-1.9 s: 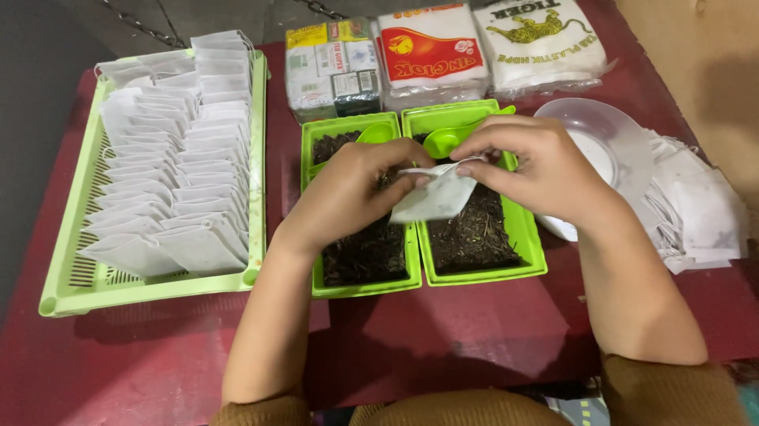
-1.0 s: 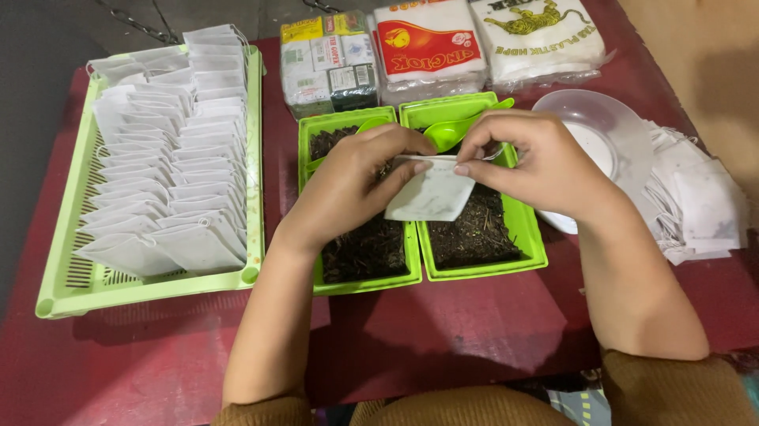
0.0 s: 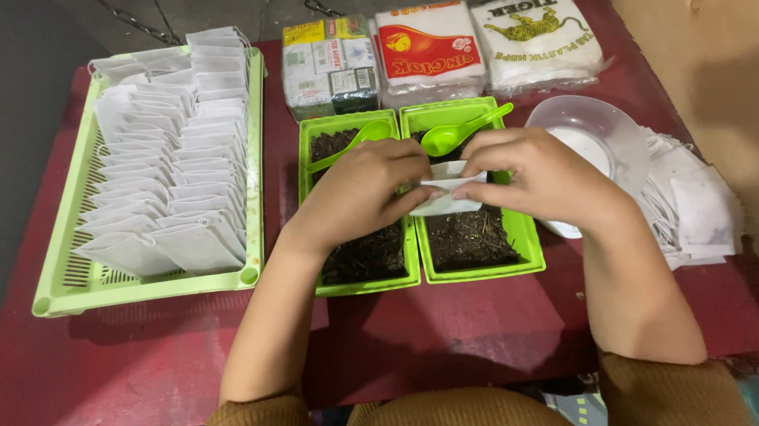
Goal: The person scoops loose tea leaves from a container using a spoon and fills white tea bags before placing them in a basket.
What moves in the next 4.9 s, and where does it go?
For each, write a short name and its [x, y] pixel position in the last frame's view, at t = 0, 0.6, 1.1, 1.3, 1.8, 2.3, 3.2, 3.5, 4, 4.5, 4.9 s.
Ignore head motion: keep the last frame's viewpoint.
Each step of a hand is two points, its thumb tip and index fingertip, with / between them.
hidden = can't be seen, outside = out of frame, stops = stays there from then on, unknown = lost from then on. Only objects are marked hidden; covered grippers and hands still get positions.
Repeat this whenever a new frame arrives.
white drawstring tea bag: [448, 189] [445, 176] [453, 176] [446, 172] [452, 189] [449, 193] [434, 153] [434, 148] [436, 144] stops
left hand: [435, 191]/[426, 186] [431, 185]/[429, 177] [436, 184]/[431, 178] [430, 184]/[427, 170] [438, 187]/[429, 178] [445, 191]/[447, 132] [423, 190]/[422, 134] [411, 176]/[418, 142] [392, 163]/[401, 129] [401, 169]/[410, 134] [399, 158]/[405, 142]
right hand: [458, 196]/[464, 188] [458, 183]/[455, 178] [459, 192]/[450, 172] [473, 173]/[460, 171] [471, 187]/[467, 182] [472, 184]/[471, 176] [467, 168]/[476, 168] [466, 162]/[481, 167] [481, 151]/[492, 155] [481, 153]/[489, 148] [485, 150]/[490, 144]

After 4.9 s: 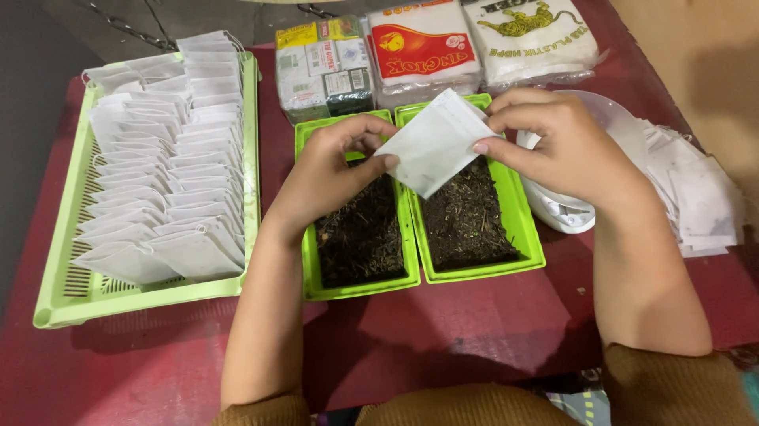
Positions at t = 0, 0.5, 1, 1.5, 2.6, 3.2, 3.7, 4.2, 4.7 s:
white drawstring tea bag: [435, 143] [432, 140] [423, 138] [423, 145] [439, 185] [401, 167] [394, 159] [400, 162] [402, 164]
green plastic spoon: [466, 123] [466, 123] [466, 123] [466, 123] [466, 123] [450, 134] [455, 139] [472, 137] [456, 139]
left hand: [393, 159]/[399, 142] [391, 163]/[400, 114] [443, 205]/[412, 89] [443, 206]/[420, 91] [433, 203]/[455, 125] [405, 194]/[422, 124] [406, 184]/[411, 121] [407, 190]/[416, 125] [402, 194]/[419, 126]
right hand: [479, 148]/[484, 142] [473, 148]/[478, 139] [433, 148]/[445, 143] [429, 167]/[437, 158] [450, 182]/[433, 175] [486, 139]/[471, 122] [482, 136]/[478, 121] [496, 119]/[488, 114] [467, 126]/[463, 121]

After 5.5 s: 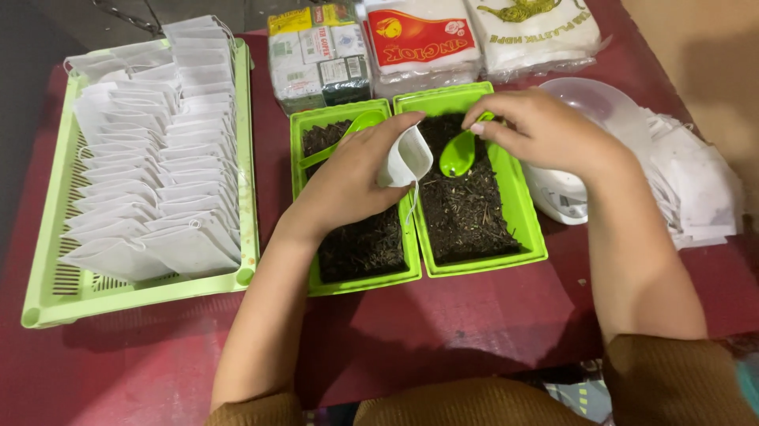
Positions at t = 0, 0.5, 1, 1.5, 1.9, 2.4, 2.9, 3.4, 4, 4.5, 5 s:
white drawstring tea bag: [407, 159] [406, 158] [406, 159] [408, 158] [409, 160] [406, 163] [399, 167] [387, 139] [383, 138] [385, 140] [388, 144]
green plastic spoon: [464, 147] [454, 210] [454, 213] [467, 198] [493, 143] [472, 116] [434, 131] [474, 97] [465, 128] [471, 151] [449, 148]
left hand: [410, 191]/[426, 114] [408, 190]/[425, 114] [408, 191]/[424, 114] [408, 191]/[425, 114] [406, 191]/[423, 123] [408, 193]/[423, 121] [412, 181]/[423, 119] [405, 168]/[406, 109] [406, 171]/[409, 106] stops
right hand: [478, 125]/[465, 123] [452, 183]/[455, 189] [459, 187]/[452, 193] [471, 153]/[459, 155] [519, 94]/[514, 102] [521, 63]/[514, 77] [481, 150]/[471, 146] [518, 69]/[506, 66] [486, 108]/[480, 110] [493, 128]/[484, 125] [474, 125]/[467, 123]

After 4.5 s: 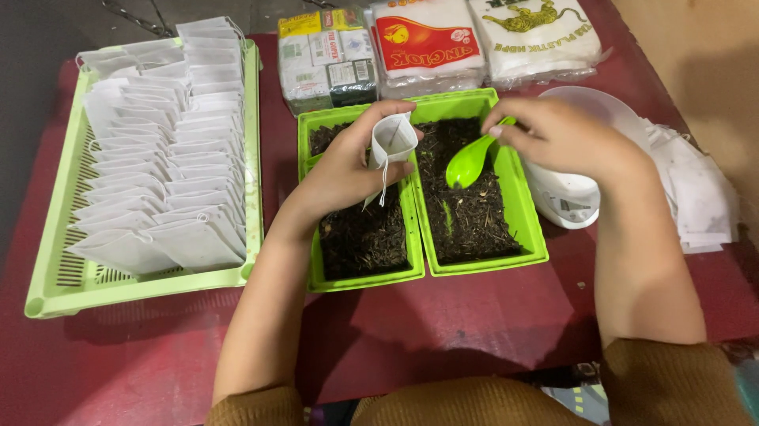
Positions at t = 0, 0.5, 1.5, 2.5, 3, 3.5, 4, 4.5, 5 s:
white drawstring tea bag: [393, 141] [395, 145] [399, 146] [390, 143] [336, 138] [348, 141] [346, 141] [348, 143] [351, 145]
green plastic spoon: [474, 155] [453, 151] [502, 180] [476, 205] [399, 193] [379, 219] [373, 224] [371, 220] [380, 218]
left hand: [410, 172]/[418, 111] [411, 176]/[417, 112] [414, 173]/[423, 116] [408, 172]/[414, 113] [357, 162]/[350, 106] [367, 162]/[361, 108] [363, 163]/[360, 109] [365, 164]/[364, 110] [370, 167]/[369, 114]
right hand: [497, 133]/[488, 130] [478, 130]/[471, 128] [521, 159]/[505, 162] [493, 185]/[474, 184] [415, 187]/[404, 179] [393, 223]/[380, 208] [372, 256]/[376, 240] [373, 233]/[383, 227] [381, 211]/[386, 199]

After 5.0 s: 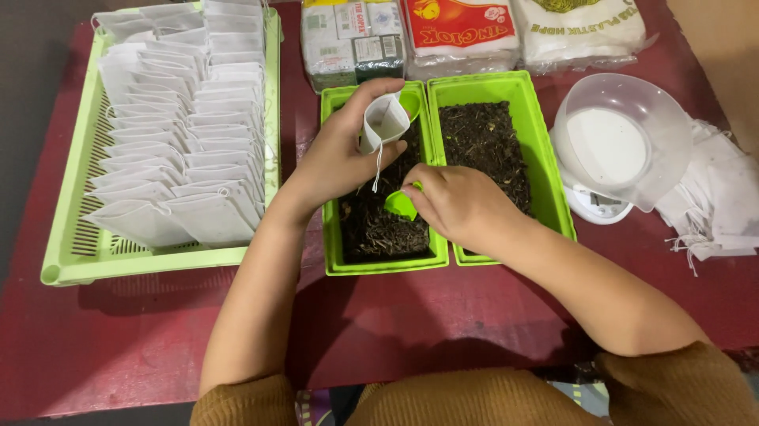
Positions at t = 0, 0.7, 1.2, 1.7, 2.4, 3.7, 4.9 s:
white drawstring tea bag: [384, 122] [380, 120] [388, 127] [402, 154] [396, 165] [355, 123] [402, 157]
green plastic spoon: [406, 201] [430, 179] [485, 126] [470, 118] [439, 132] [415, 212] [454, 107]
left hand: [402, 146]/[406, 89] [400, 144]/[399, 87] [400, 155]/[410, 92] [418, 178]/[431, 107] [416, 172]/[423, 94] [357, 110]/[355, 49] [423, 166]/[425, 101]
right hand: [407, 194]/[412, 182] [458, 147]/[445, 151] [550, 63]/[528, 85] [537, 82]/[515, 92] [482, 164]/[468, 145] [431, 202]/[424, 198] [513, 104]/[504, 92]

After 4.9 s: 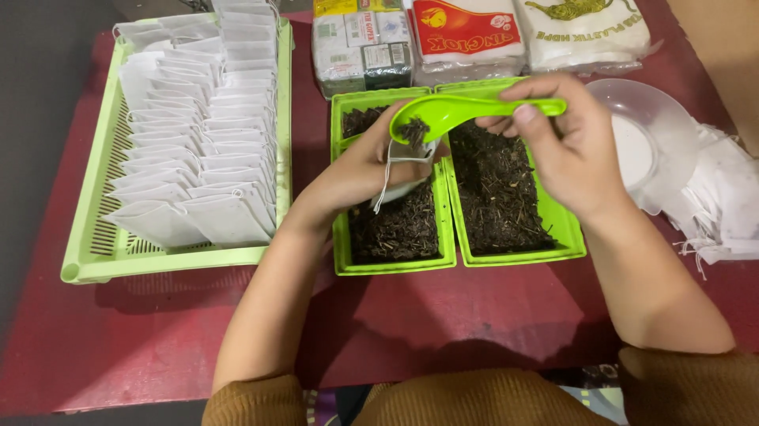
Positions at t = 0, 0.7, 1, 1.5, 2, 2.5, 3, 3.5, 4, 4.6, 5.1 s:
white drawstring tea bag: [409, 160] [407, 168] [437, 171] [470, 167] [504, 163] [489, 177] [505, 170] [492, 148] [499, 106] [498, 107] [506, 103]
green plastic spoon: [461, 110] [511, 112] [505, 137] [534, 123] [534, 123] [534, 123] [534, 123] hidden hidden hidden hidden
left hand: [430, 168]/[432, 106] [431, 158]/[428, 151] [445, 155]/[450, 149] [470, 158]/[483, 144] [484, 153]/[491, 149] [475, 162]/[475, 155] [484, 166]/[469, 158] [477, 186]/[498, 79] [482, 161]/[478, 77] [485, 158]/[485, 85] [488, 150]/[493, 100]
right hand: [518, 108]/[509, 97] [542, 88]/[538, 85] [519, 123]/[525, 95] [503, 153]/[494, 129] [525, 139]/[522, 141] [514, 169]/[496, 155] [524, 165]/[533, 163] [511, 145]/[498, 130] [486, 170]/[484, 119] [490, 161]/[482, 125] [494, 148]/[484, 131]

